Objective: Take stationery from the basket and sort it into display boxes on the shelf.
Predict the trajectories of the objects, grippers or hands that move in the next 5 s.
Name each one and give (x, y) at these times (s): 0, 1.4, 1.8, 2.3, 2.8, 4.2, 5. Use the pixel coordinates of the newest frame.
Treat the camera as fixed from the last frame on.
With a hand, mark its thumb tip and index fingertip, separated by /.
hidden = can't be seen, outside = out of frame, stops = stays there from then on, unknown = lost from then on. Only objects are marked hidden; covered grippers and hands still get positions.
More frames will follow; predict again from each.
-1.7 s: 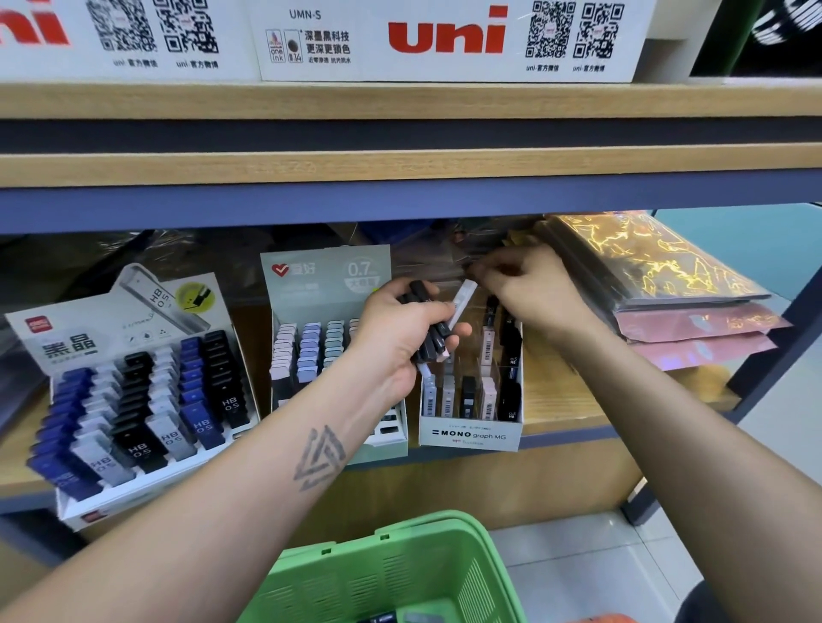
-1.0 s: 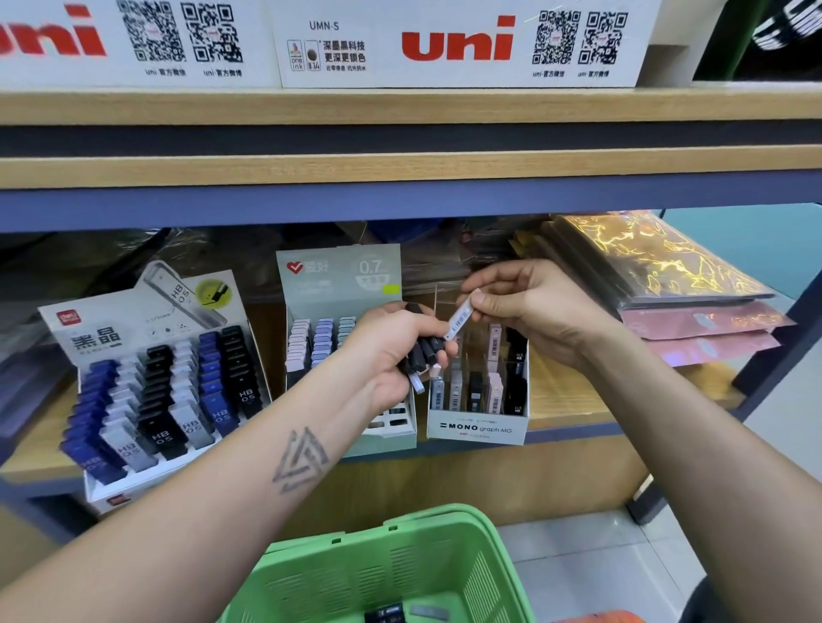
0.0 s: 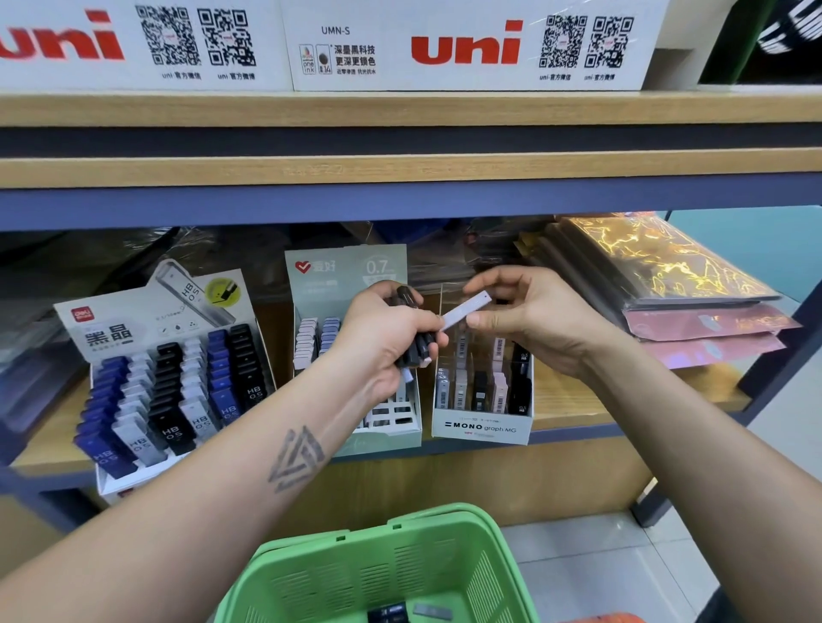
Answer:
bunch of pencil lead cases: (414, 334) (405, 327) (405, 334) (419, 346) (417, 350) (423, 334) (420, 346)
pale grey lead case: (465, 310) (464, 344) (463, 347) hidden hidden (463, 341) (463, 341)
black lead case: hidden hidden hidden (439, 323) (457, 316) (493, 321) (492, 329)
left hand: (440, 329)/(421, 303) (434, 311)/(423, 299) (436, 312)/(427, 309) (450, 315)/(451, 313) (454, 322)/(450, 318) (455, 323)/(438, 299) (452, 335)/(434, 308)
right hand: (471, 321)/(467, 296) (467, 322)/(466, 313) (465, 326)/(463, 320) (460, 295)/(450, 300) (473, 308)/(460, 285) (519, 315)/(510, 297) (505, 315)/(493, 311)

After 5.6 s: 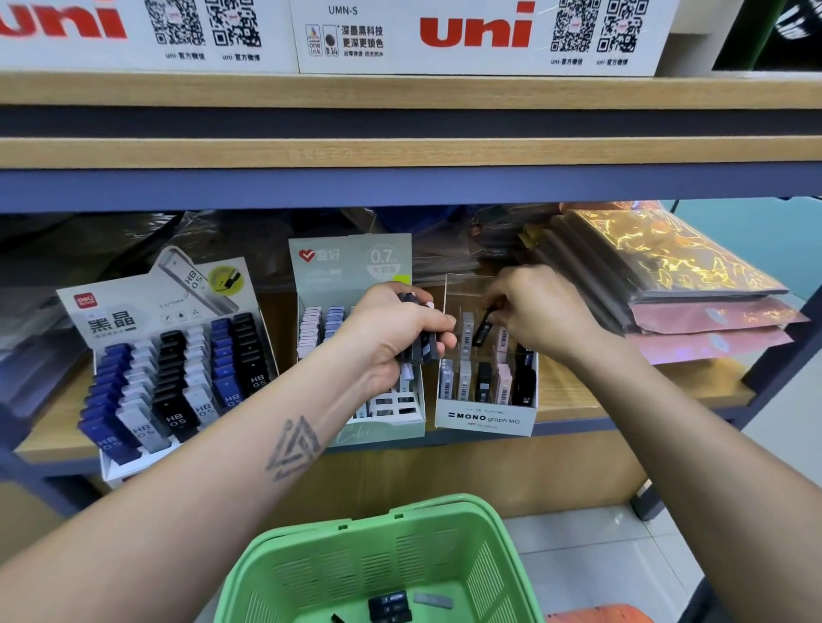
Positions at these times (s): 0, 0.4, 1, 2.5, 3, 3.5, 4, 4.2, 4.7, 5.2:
bunch of pencil lead cases: (419, 339) (419, 341) (433, 350) (428, 355) (431, 359) (428, 361) (429, 365) (433, 366) (437, 370) (443, 374)
black lead case: hidden hidden hidden (467, 310) (501, 318) (484, 341) (486, 333) stops
pink lead case: hidden hidden hidden (441, 361) (447, 360) (443, 359) (450, 363) (459, 352) (484, 325) (501, 335)
left hand: (452, 328)/(433, 301) (452, 332)/(436, 307) (476, 325)/(472, 327) (456, 338)/(451, 314) (449, 345)/(454, 323) (443, 349)/(450, 325) (461, 348)/(464, 349) (471, 349)/(475, 344) (477, 362)/(473, 334) (479, 354)/(486, 342)
right hand: (494, 309)/(481, 302) (491, 312)/(484, 315) (472, 309)/(456, 299) (498, 314)/(491, 295) (509, 299)/(502, 287) (485, 315)/(479, 315) (474, 305)/(468, 304) (466, 325)/(452, 318) (494, 311)/(484, 299) (507, 310)/(502, 307)

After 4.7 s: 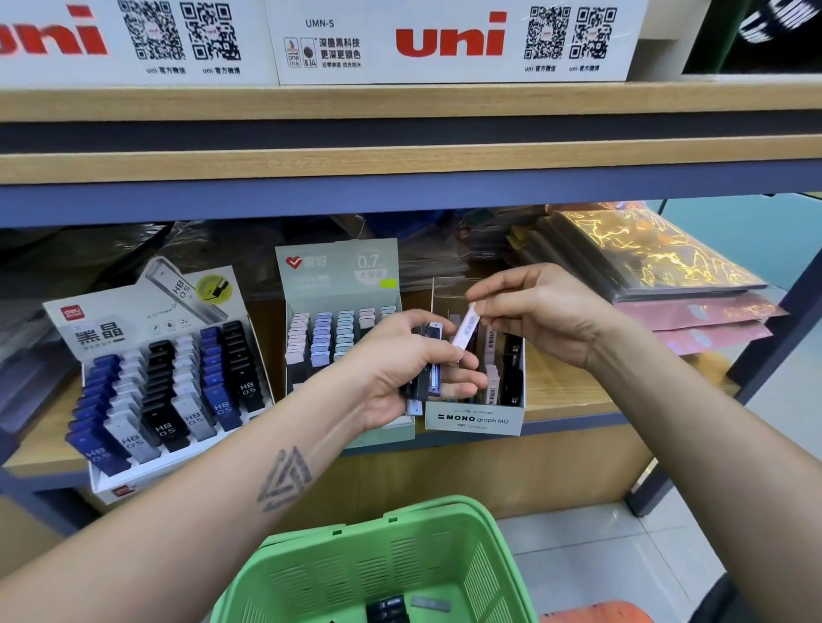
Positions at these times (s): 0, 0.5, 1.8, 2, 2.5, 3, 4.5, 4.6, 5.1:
bunch of pencil lead cases: (424, 372) (431, 376) (428, 362) (428, 363) (424, 365) (430, 381) (395, 366) (396, 366) (396, 359)
pink lead case: (466, 326) (481, 336) (496, 335) stops
pale grey lead case: hidden hidden hidden hidden hidden (443, 348) (452, 319) (453, 319) (448, 332)
left hand: (463, 363)/(459, 336) (464, 355)/(473, 343) (465, 354)/(454, 327) (465, 353)/(453, 328) (463, 355)/(453, 330) (476, 372)/(472, 349) (432, 332)/(443, 339) (432, 333)/(443, 339) (445, 321)/(442, 335)
right hand: (479, 313)/(469, 301) (491, 311)/(486, 308) (502, 315)/(494, 305) (497, 320)/(489, 311) (511, 307)/(500, 301) (452, 331)/(444, 333) (481, 327)/(460, 299) (480, 324)/(461, 299) (444, 343)/(440, 333)

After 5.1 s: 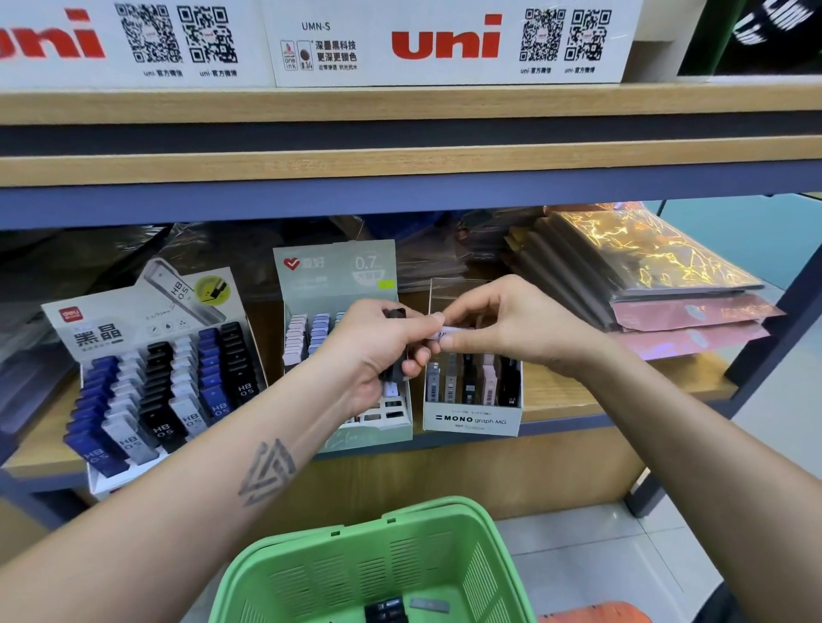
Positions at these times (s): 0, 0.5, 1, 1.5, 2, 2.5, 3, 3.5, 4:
bunch of pencil lead cases: (393, 360) (387, 351) (386, 349) (383, 329) (381, 337) (390, 349) (375, 388) (353, 362) (393, 360)
pale grey lead case: (444, 333) (464, 330) (459, 317) (458, 287) (454, 303) hidden hidden hidden (453, 294)
black lead case: hidden hidden hidden hidden hidden (394, 337) (387, 358) (420, 318) (479, 278)
left hand: (442, 321)/(439, 335) (425, 309)/(424, 318) (424, 303)/(423, 310) (416, 282)/(413, 286) (415, 295)/(413, 299) (411, 280)/(431, 324) (399, 311)/(420, 355) (398, 323)/(399, 329) (442, 324)/(435, 329)
right hand: (441, 343)/(437, 334) (470, 306)/(469, 300) (474, 291)/(475, 279) (464, 272)/(454, 268) (462, 284)/(453, 281) (415, 290)/(405, 286) (410, 335)/(406, 329) (435, 333)/(429, 309) (484, 294)/(471, 264)

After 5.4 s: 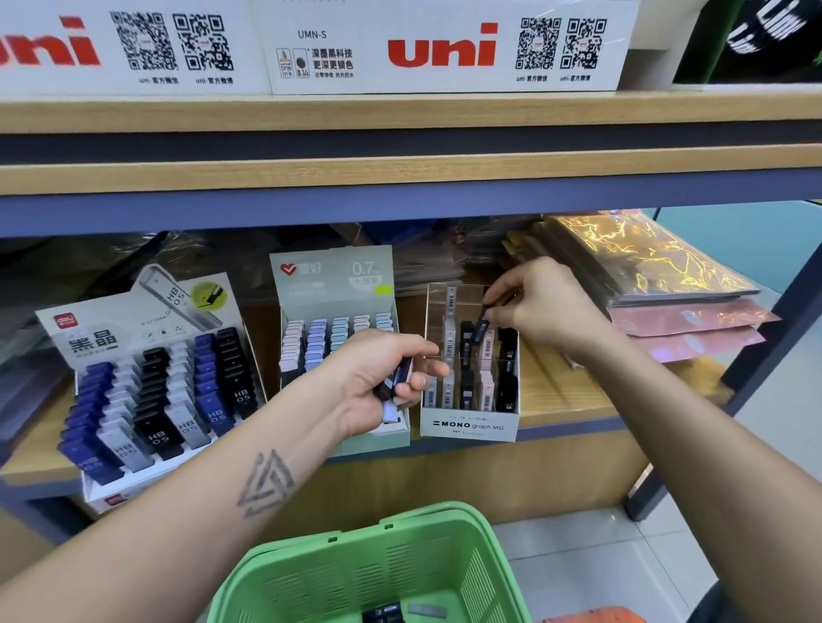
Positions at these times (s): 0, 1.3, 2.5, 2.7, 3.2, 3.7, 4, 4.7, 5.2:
bunch of pencil lead cases: (396, 380) (393, 392) (423, 362) (417, 367) (414, 371) (415, 379) (400, 391) (367, 397) (368, 394)
black lead case: hidden (401, 371) (492, 298) (489, 306) (488, 309) (485, 315) hidden hidden hidden
pink lead case: hidden hidden (438, 353) (431, 357) (428, 361) (430, 358) (421, 366) (449, 355) (442, 350)
light blue lead case: hidden hidden (417, 367) (410, 371) (407, 374) (408, 383) (395, 392) (361, 406) (365, 402)
left hand: (436, 356)/(433, 358) (415, 319)/(437, 355) (447, 348)/(454, 328) (442, 353)/(448, 331) (437, 358)/(443, 334) (440, 364)/(445, 335) (430, 373)/(446, 345) (425, 343)/(429, 362) (421, 346)/(419, 344)
right hand: (489, 314)/(484, 303) (417, 358)/(410, 350) (503, 278)/(495, 265) (495, 288)/(488, 278) (497, 287)/(487, 283) (463, 286)/(457, 284) (418, 341)/(418, 342) (434, 339)/(420, 327) (438, 356)/(419, 320)

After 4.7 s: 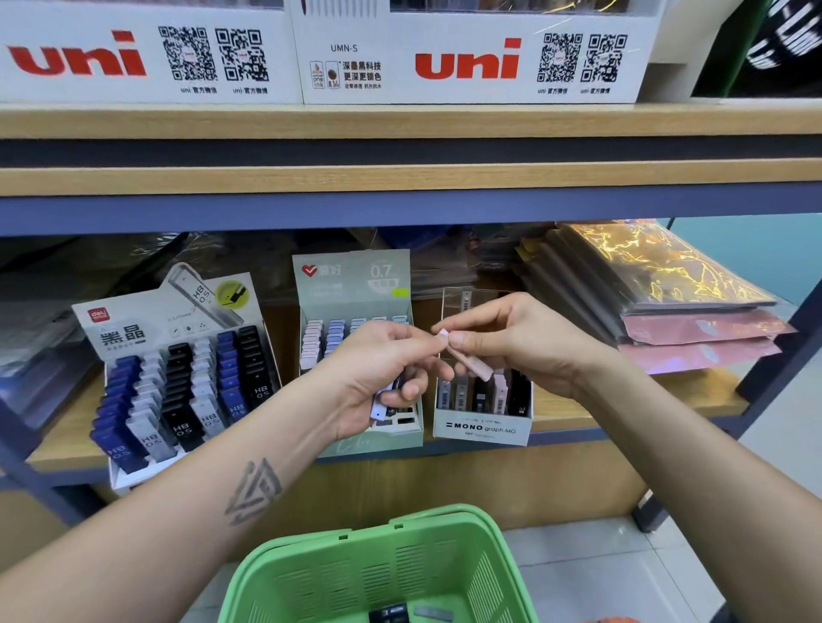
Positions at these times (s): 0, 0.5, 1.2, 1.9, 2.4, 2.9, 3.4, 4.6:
bunch of pencil lead cases: (385, 396) (386, 393) (413, 382) (439, 395) (440, 387) (429, 404) (396, 386) (407, 360)
pink lead case: (466, 357) (459, 352) (513, 307) (503, 346) (502, 350) hidden hidden (501, 358)
light blue lead case: (379, 405) (382, 400) (410, 385) (438, 394) (439, 383) (438, 378) (445, 352) (462, 328)
left hand: (442, 345)/(445, 363) (438, 348)/(436, 346) (453, 358)/(453, 355) (427, 391)/(449, 361) (433, 383)/(444, 360) (452, 377)/(466, 367) (425, 360)/(433, 356) (415, 339)/(425, 330)
right hand: (452, 341)/(438, 330) (455, 358)/(437, 322) (523, 293)/(530, 281) (504, 330)/(499, 321) (503, 337)/(496, 326) (456, 355)/(453, 353) (462, 352)/(458, 346) (466, 303)/(464, 294)

